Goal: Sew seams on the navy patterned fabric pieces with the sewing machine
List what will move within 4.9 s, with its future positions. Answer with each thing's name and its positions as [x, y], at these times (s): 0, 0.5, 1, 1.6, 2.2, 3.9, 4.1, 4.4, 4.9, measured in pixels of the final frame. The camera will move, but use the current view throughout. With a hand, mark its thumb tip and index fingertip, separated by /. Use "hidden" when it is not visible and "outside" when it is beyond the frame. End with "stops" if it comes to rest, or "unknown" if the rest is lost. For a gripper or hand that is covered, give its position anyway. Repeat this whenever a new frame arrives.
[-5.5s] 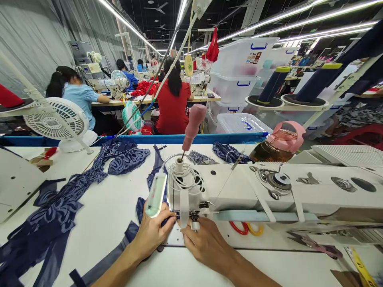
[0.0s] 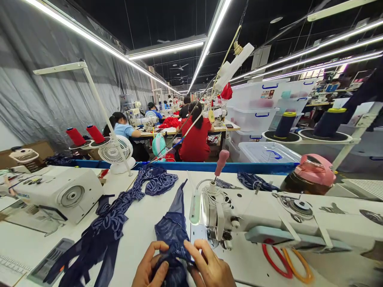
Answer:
navy patterned fabric garment: [172, 247] [177, 248] [179, 245] [179, 246] [178, 246] hidden [149, 254] [136, 204] [170, 220]
right hand: [192, 265]/[185, 246] [194, 263]/[182, 257] [191, 270]/[190, 276] [190, 266]/[188, 268] [191, 268]/[183, 265] unknown

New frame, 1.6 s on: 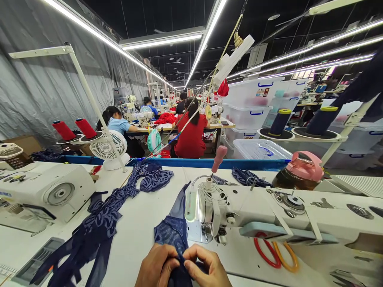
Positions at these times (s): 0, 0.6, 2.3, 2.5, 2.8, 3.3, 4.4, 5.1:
navy patterned fabric garment: [174, 242] [173, 242] hidden [143, 251] [130, 201] [165, 216] [175, 207] [175, 207]

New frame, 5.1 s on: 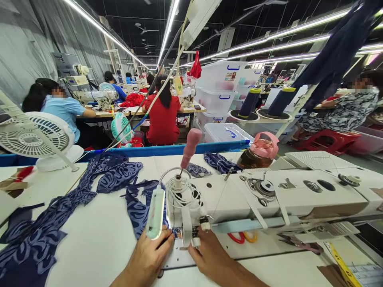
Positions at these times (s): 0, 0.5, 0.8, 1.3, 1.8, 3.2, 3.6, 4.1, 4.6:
left hand: [163, 242]/[176, 237] [162, 241]/[175, 236] [161, 243]/[176, 238] [162, 248]/[176, 239] [159, 245]/[175, 240] [157, 249]/[175, 237] [156, 249]/[175, 237] [156, 251]/[176, 238] [161, 245]/[177, 238]
right hand: [193, 243]/[181, 241] [192, 243]/[176, 234] [191, 244]/[178, 236] [190, 252]/[178, 239] [189, 234]/[183, 234] [189, 239]/[180, 238] [186, 238]/[180, 237] [192, 240]/[180, 238] [187, 246]/[179, 245]

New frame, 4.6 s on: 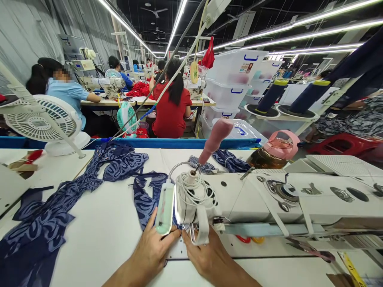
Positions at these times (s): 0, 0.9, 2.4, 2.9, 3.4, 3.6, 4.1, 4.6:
navy patterned fabric garment: [149, 199] [149, 200] [147, 200] [148, 198] [147, 194] [147, 193] [145, 192] [144, 239]
left hand: [166, 236]/[183, 232] [168, 233]/[180, 234] [173, 233]/[181, 230] [171, 232]/[181, 228] unknown
right hand: [192, 239]/[183, 238] [192, 232]/[185, 231] unknown

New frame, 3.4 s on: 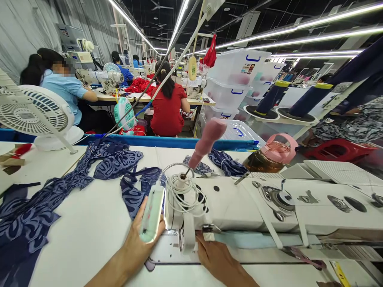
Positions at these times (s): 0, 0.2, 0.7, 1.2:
navy patterned fabric garment: [138, 195] [138, 193] [135, 192] [130, 243]
right hand: [198, 240]/[190, 232] [201, 235]/[190, 232] [195, 234]/[189, 240] [147, 279]/[149, 263]

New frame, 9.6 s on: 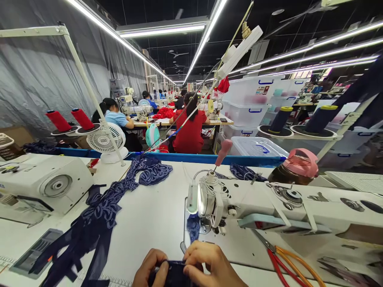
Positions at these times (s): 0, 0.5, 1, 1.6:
navy patterned fabric garment: [178, 269] [147, 273] [144, 246] [178, 246]
right hand: [188, 269]/[188, 277] [150, 278]/[157, 279] [144, 258]/[151, 252] [194, 258]/[200, 240]

